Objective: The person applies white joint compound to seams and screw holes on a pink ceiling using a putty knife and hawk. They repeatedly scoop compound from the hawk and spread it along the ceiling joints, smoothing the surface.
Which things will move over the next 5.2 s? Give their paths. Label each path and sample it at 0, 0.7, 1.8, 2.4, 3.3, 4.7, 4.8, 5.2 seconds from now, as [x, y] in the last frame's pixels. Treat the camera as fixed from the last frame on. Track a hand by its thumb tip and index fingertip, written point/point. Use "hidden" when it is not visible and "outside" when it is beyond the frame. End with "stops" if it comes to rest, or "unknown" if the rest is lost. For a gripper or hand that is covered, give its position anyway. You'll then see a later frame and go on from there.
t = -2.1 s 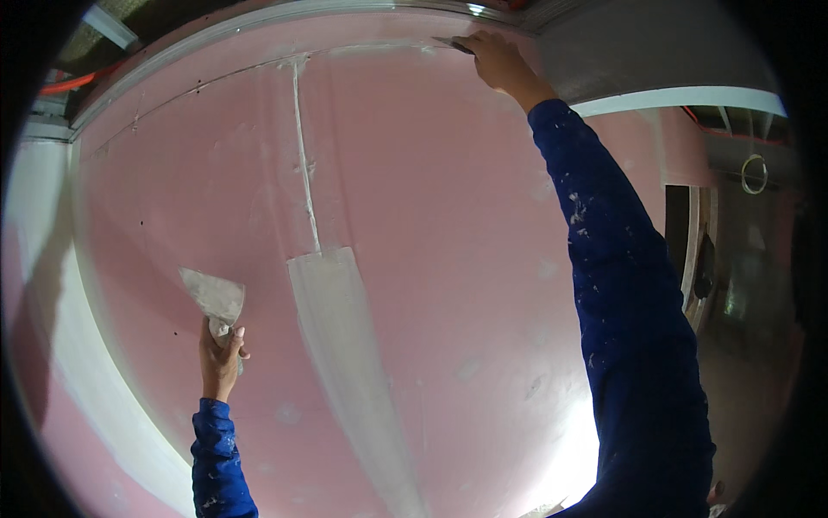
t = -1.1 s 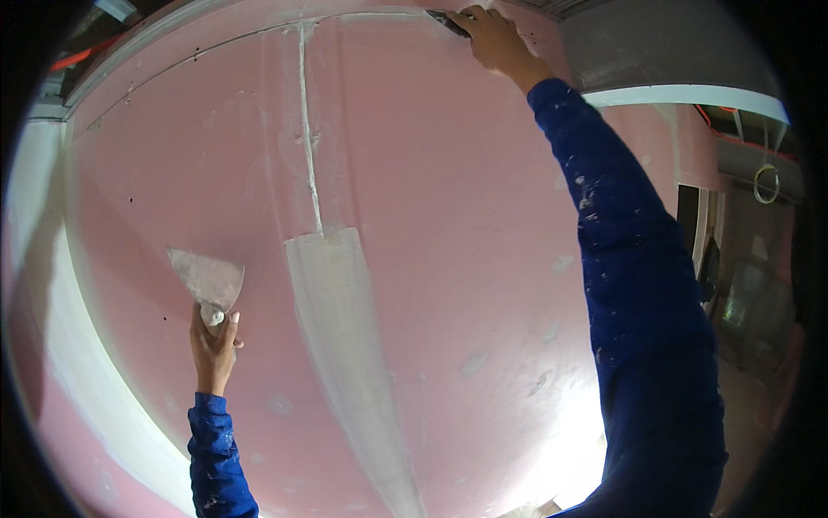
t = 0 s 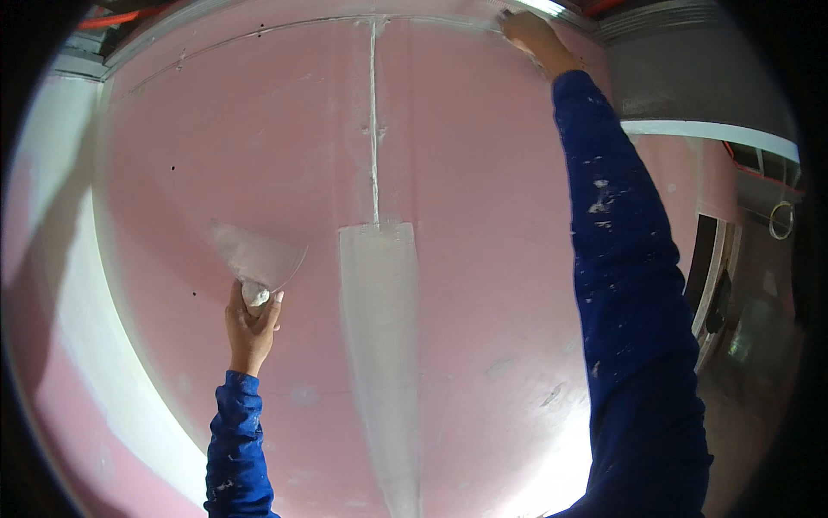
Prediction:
wide putty knife with handle: [259, 263] [260, 266] [262, 264] [249, 266] [426, 462] outside outside outside
dark rectangular scraper blade: [506, 22] [423, 34] [564, 50] [583, 57] [543, 414] outside outside outside
left hand: [278, 294]/[258, 273] [280, 293]/[264, 285] [279, 292]/[266, 280] [270, 292]/[251, 275] [406, 488]/[403, 476] outside outside outside
right hand: [505, 33]/[505, 30] [416, 37]/[415, 28] [569, 57]/[550, 38] [582, 65]/[570, 44] [547, 424]/[539, 412] outside outside outside

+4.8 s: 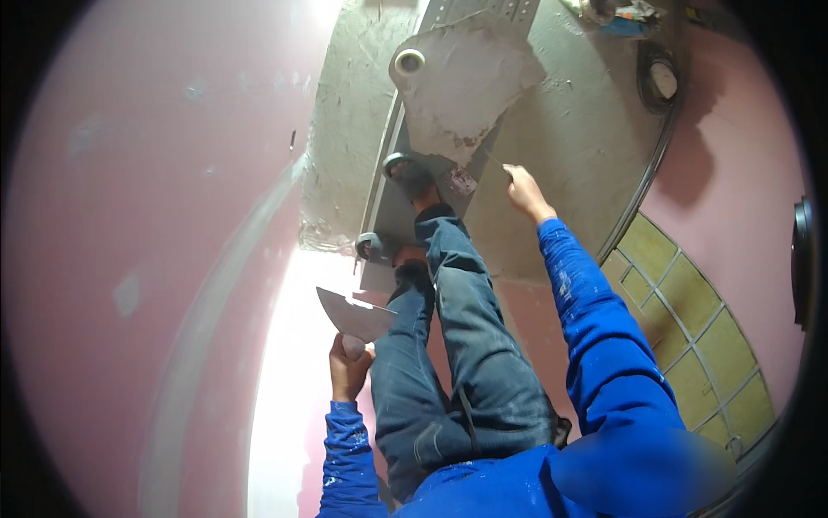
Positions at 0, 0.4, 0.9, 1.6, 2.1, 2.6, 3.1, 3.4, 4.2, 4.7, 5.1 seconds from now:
wide putty knife with handle: [356, 322] [353, 322] [358, 299] [358, 294] [359, 282] [354, 296] [358, 327] [366, 437] outside outside outside
dark rectangular scraper blade: [506, 171] [462, 73] [456, 82] [462, 48] [447, 95] [463, 95] [512, 153] hidden outside outside hidden
left hand: [371, 349]/[363, 339] [373, 336]/[361, 324] [377, 318]/[367, 301] [376, 313]/[364, 298] [378, 304]/[366, 285] [371, 315]/[359, 296] [370, 372]/[343, 335] [376, 484]/[321, 421] outside outside outside
right hand: [512, 177]/[502, 164] [466, 80]/[464, 72] [462, 91]/[457, 83] [463, 53]/[457, 44] [454, 96]/[449, 88] [474, 103]/[467, 93] [540, 170]/[521, 154] unknown

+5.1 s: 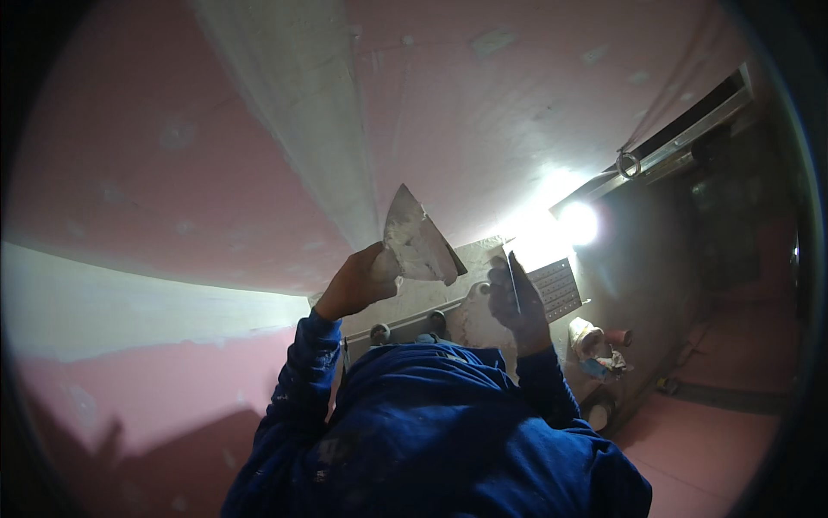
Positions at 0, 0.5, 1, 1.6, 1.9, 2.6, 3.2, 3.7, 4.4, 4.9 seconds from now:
wide putty knife with handle: [413, 243] [432, 258] [407, 240] [420, 228] [421, 229] hidden hidden hidden hidden hidden
dark rectangular scraper blade: [512, 281] [476, 256] [511, 233] [522, 219] [517, 226] [730, 48] hidden hidden hidden hidden
left hand: [396, 285]/[395, 255] [413, 300]/[412, 267] [400, 291]/[387, 268] [409, 282]/[399, 260] [409, 279]/[400, 254] unknown
right hand: [507, 258]/[490, 270] [474, 269]/[470, 249] [512, 264]/[487, 258] [525, 255]/[495, 260] [517, 261]/[493, 262] unknown

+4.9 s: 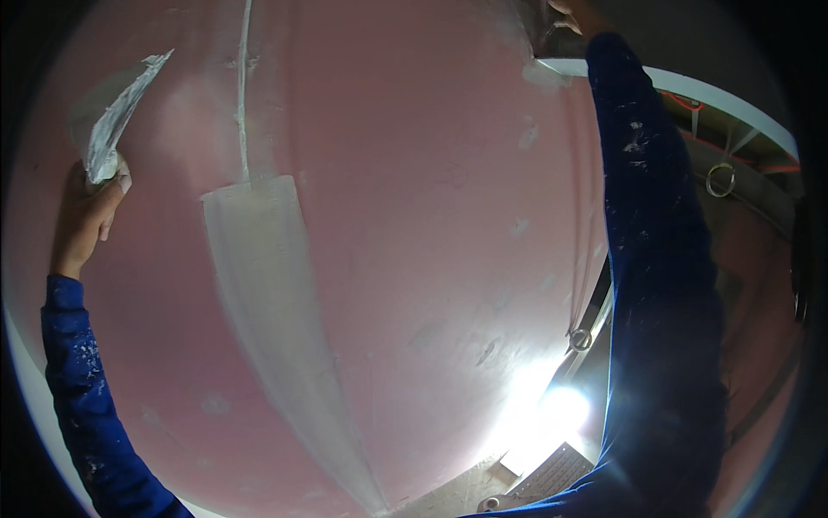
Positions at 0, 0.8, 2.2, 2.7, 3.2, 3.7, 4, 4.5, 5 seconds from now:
wide putty knife with handle: [111, 124] [104, 126] [107, 132] [110, 134] [108, 131] [126, 134] [125, 128] [135, 132] [158, 135]
dark rectangular scraper blade: [545, 22] [526, 3] outside outside outside outside outside outside outside
left hand: [119, 179]/[115, 173] [114, 180]/[112, 179] [120, 184]/[114, 179] [120, 186]/[112, 174] [116, 189]/[113, 181] [133, 185]/[122, 193] [134, 182]/[121, 195] [136, 187]/[130, 193] [142, 188]/[140, 184]
right hand: [547, 6]/outside [535, 1]/outside outside outside outside outside outside [472, 10]/outside outside

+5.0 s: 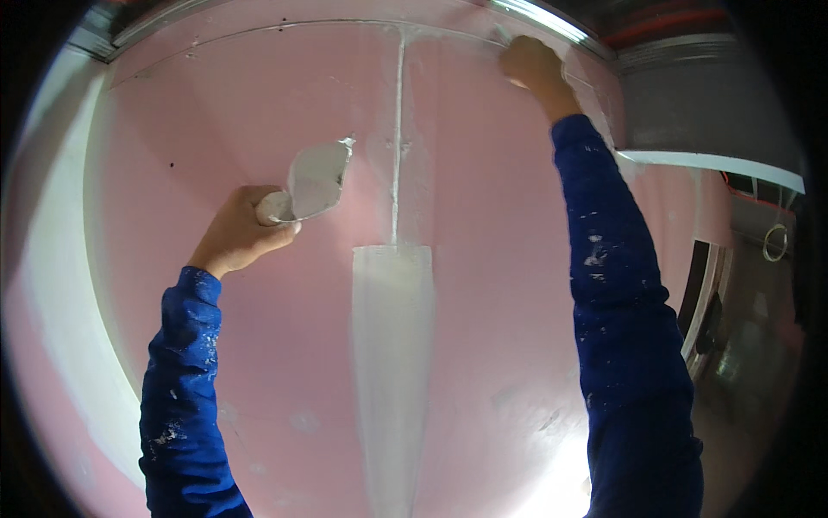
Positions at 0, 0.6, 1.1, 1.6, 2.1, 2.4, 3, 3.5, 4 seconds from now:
wide putty knife with handle: [309, 185] [294, 177] [272, 164] [272, 164] [249, 145] [259, 159] [251, 154] [262, 155] [335, 184]
dark rectangular scraper blade: [505, 39] [608, 91] [615, 105] [623, 122] [611, 124] [627, 120] [621, 125] [619, 124] [574, 85]
left hand: [291, 225]/[286, 221] [289, 222]/[273, 226] [281, 215]/[267, 219] [281, 210]/[268, 213] [260, 205]/[256, 201] [265, 210]/[262, 203] [252, 208]/[250, 207] [271, 208]/[262, 210] [303, 224]/[293, 215]
right hand: [506, 58]/[514, 54] [602, 94]/[601, 93] [491, 71]/[494, 75] [613, 103]/[613, 99] [603, 102]/[605, 93] [621, 101]/[623, 93] [610, 95]/[613, 86] [606, 86]/[609, 76] [575, 72]/[572, 57]

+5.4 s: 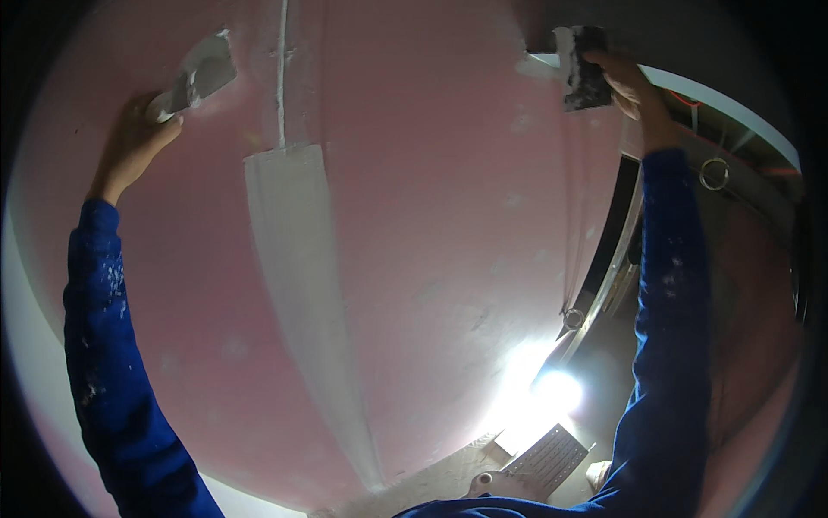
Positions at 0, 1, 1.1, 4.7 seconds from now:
wide putty knife with handle: [197, 79] [142, 92] [137, 91] hidden
left hand: [176, 113]/[171, 106] [158, 109]/[154, 116] [159, 110]/[155, 115] unknown

